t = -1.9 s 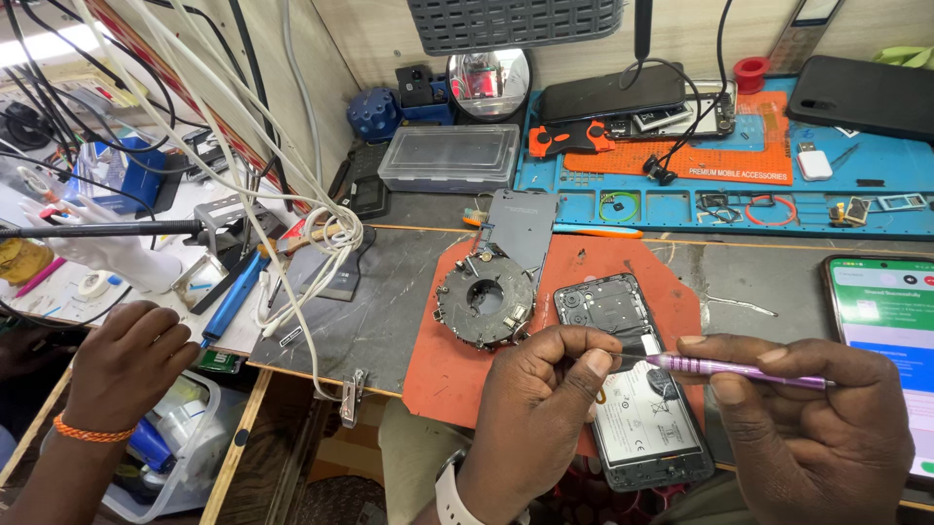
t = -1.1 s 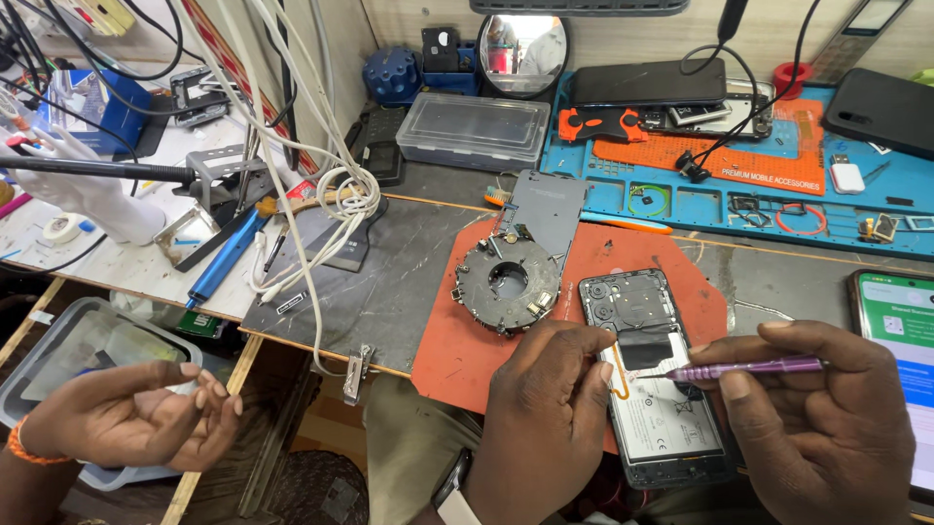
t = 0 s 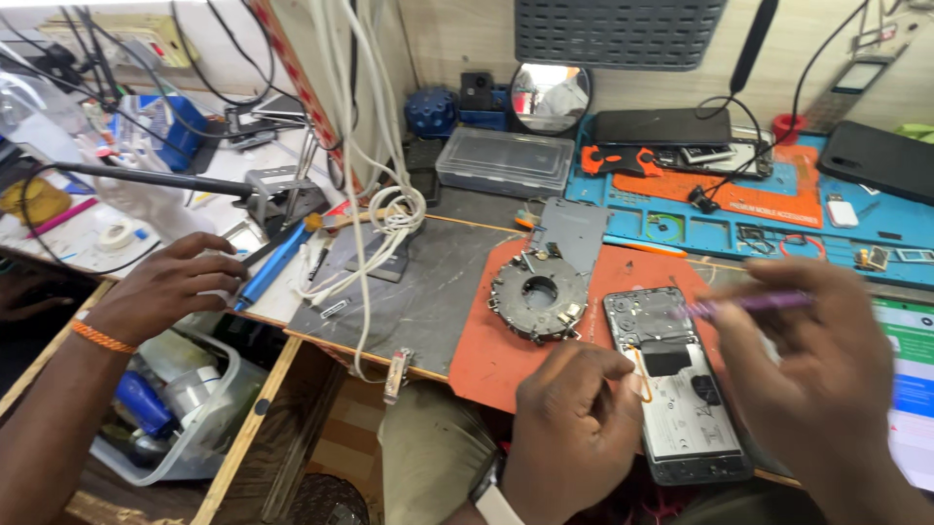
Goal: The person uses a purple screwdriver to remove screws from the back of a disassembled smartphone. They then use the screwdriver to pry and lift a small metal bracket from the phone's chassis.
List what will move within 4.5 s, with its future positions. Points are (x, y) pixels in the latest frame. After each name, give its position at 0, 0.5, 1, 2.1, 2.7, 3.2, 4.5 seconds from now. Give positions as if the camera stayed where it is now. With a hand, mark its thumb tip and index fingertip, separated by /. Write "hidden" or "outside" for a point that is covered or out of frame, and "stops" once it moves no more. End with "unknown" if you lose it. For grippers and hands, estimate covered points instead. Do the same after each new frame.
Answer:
purple precision screwdriver: (741, 305) (749, 394) (770, 385) (773, 379) (790, 333) (753, 306) (668, 267)
left hand: (635, 380)/(627, 377) (644, 373)/(637, 371) (684, 394)/(681, 377) (677, 408)/(663, 368) (671, 406)/(647, 347) (676, 402)/(651, 348) (664, 401)/(637, 382)
right hand: (728, 315)/(763, 278) (749, 401)/(782, 365) (787, 392)/(815, 357) (783, 390)/(819, 349) (786, 355)/(841, 289) (758, 319)/(771, 256) (675, 275)/(671, 234)

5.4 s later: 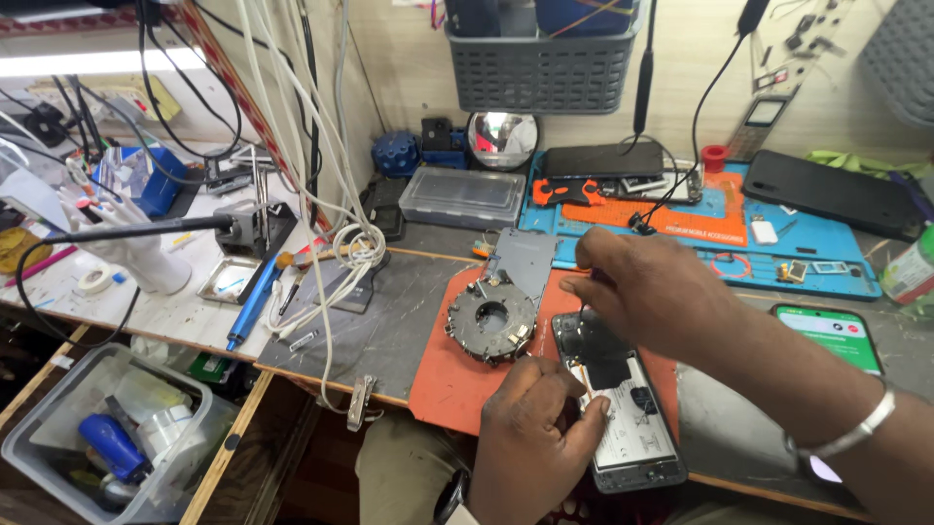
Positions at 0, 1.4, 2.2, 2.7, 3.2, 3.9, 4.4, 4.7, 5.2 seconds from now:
purple precision screwdriver: hidden hidden hidden (714, 388) (720, 347) (669, 336) (695, 344) (698, 349) (754, 378)
opened smartphone with exposed white battery: (617, 397) (617, 397) (617, 397) (612, 392) (606, 361) stops
left hand: (605, 406)/(579, 396) (461, 263)/(361, 129) unknown
right hand: (573, 289)/(594, 270) (786, 230)/(807, 167) (802, 350)/(802, 294) (710, 385)/(686, 377) (714, 355)/(741, 326) (661, 343)/(693, 307) (686, 346)/(721, 315) (689, 353)/(728, 323) (748, 383)/(793, 348)

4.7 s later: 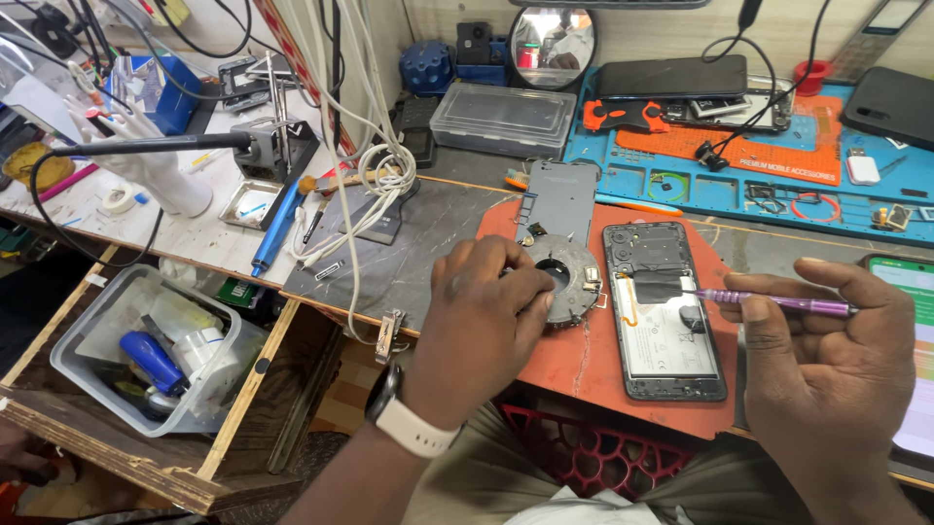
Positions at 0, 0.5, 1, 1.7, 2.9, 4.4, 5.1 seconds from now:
purple precision screwdriver: (771, 302) (837, 337) (800, 357) (796, 359) (758, 367) stops
left hand: (546, 304)/(547, 290) (635, 314)/(621, 309) (670, 335)/(667, 337) (671, 338)/(669, 339) (652, 393)/(639, 378) (664, 396)/(663, 378) (667, 396)/(657, 383)
right hand: (757, 306)/(813, 273) (828, 342)/(895, 305) (807, 370)/(859, 343) (799, 370)/(849, 344) (747, 389)/(770, 327) (768, 380)/(791, 319) (769, 385)/(793, 322)

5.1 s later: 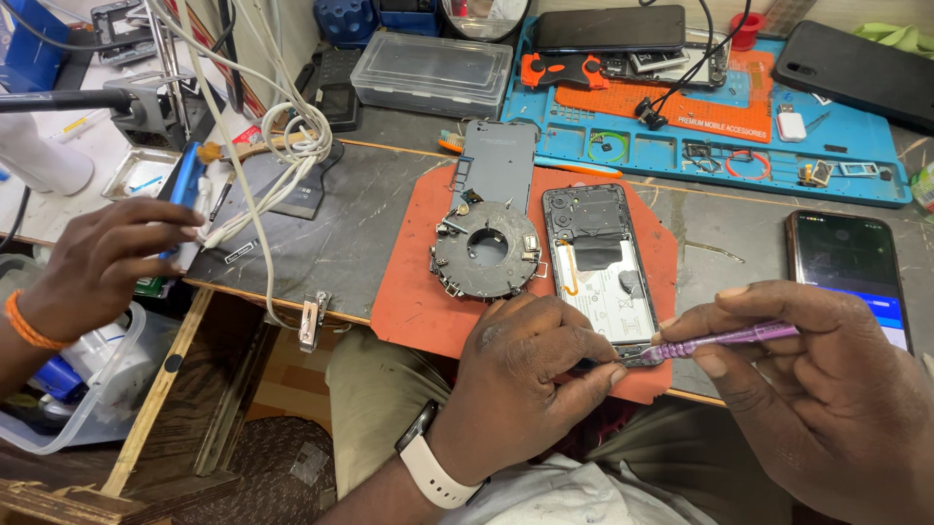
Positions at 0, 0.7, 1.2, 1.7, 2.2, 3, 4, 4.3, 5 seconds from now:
purple precision screwdriver: (715, 341) (725, 343) (705, 343) (675, 345) (678, 336) (680, 354) (777, 347) (782, 347) (749, 324)
left hand: (617, 378)/(607, 366) (609, 387)/(593, 356) (607, 382)/(594, 358) (606, 384)/(591, 362) (601, 384)/(594, 364) (605, 396)/(598, 368) (493, 320)/(494, 309) (488, 313)/(493, 299) (502, 293)/(496, 285)
right hand: (718, 361)/(743, 295) (723, 358)/(746, 295) (690, 364)/(707, 299) (660, 376)/(647, 283) (658, 360)/(658, 284) (668, 381)/(683, 299) (730, 361)/(787, 304) (740, 359)/(804, 292) (722, 340)/(791, 269)

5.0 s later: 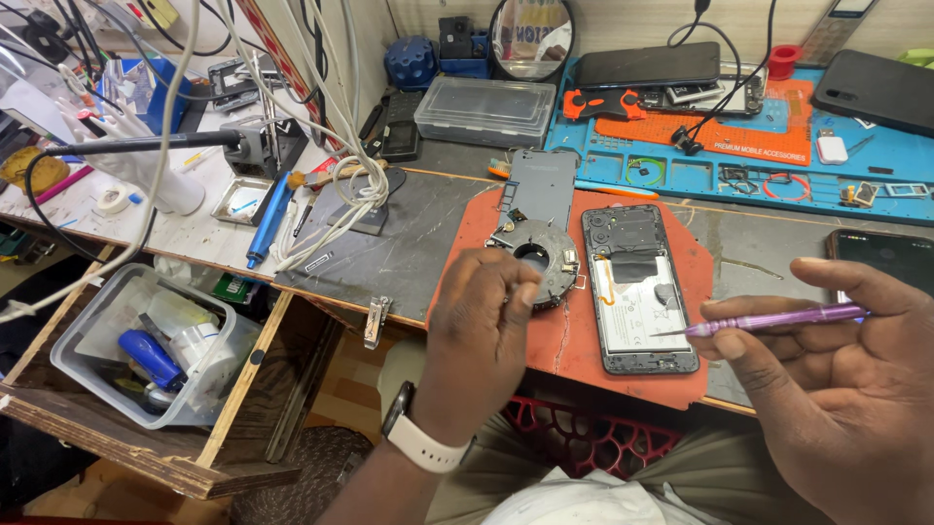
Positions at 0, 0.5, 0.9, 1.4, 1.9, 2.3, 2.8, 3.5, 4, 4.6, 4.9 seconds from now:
purple precision screwdriver: (762, 321) (730, 346) (728, 349) (728, 348) (699, 340) (669, 345) hidden hidden (651, 353) (645, 351) (639, 352)
left hand: (535, 287)/(530, 281) (612, 360)/(591, 337) (618, 366)/(599, 340) (625, 364)/(604, 338) (609, 400)/(596, 365) (608, 396)/(597, 361) (606, 391)/(595, 361) (533, 325)/(528, 308) (527, 316)/(540, 301) (535, 295)/(529, 283) (549, 303)/(541, 301)
right hand: (737, 336)/(799, 270) (702, 352)/(787, 285) (703, 355)/(780, 292) (698, 359)/(776, 294) (690, 359)/(711, 301) (669, 365)/(677, 313) (634, 368)/(618, 304) (626, 367)/(619, 314) (626, 367)/(628, 313) (622, 362)/(620, 308) (626, 379)/(634, 317)

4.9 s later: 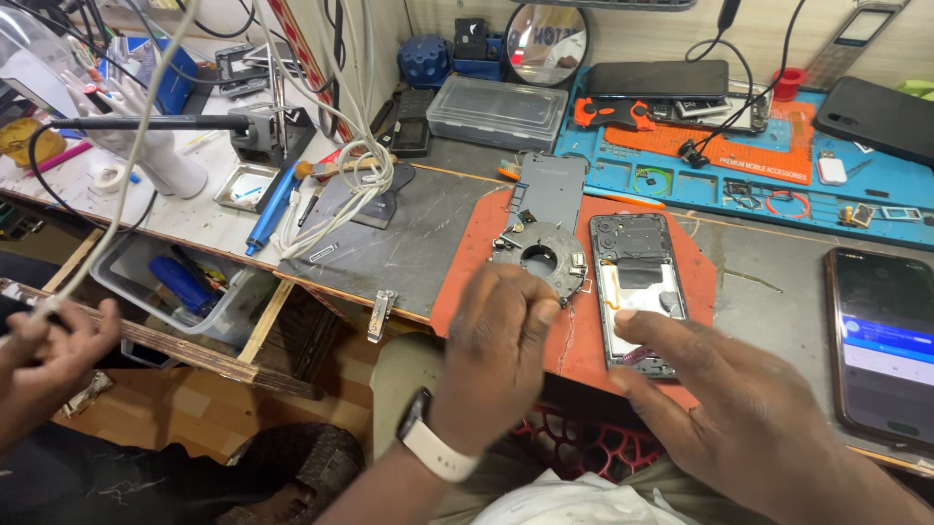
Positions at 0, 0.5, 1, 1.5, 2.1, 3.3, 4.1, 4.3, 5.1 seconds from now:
purple precision screwdriver: (639, 354) (731, 341) (723, 342) (714, 344) (715, 347) (712, 342) (698, 349) (697, 348) (702, 372)
left hand: (553, 302)/(545, 301) (599, 340)/(608, 340) (605, 347)/(610, 341) (608, 352)/(610, 341) (611, 353)/(613, 342) (616, 367)/(616, 325) (614, 365)/(616, 324) (613, 364)/(615, 325) (544, 321)/(547, 304)
right hand: (624, 381)/(636, 319) (708, 348)/(799, 306) (693, 350)/(774, 307) (688, 355)/(762, 309) (690, 362)/(764, 311) (696, 362)/(722, 304) (682, 369)/(704, 316) (676, 375)/(695, 323) (673, 375)/(672, 307)

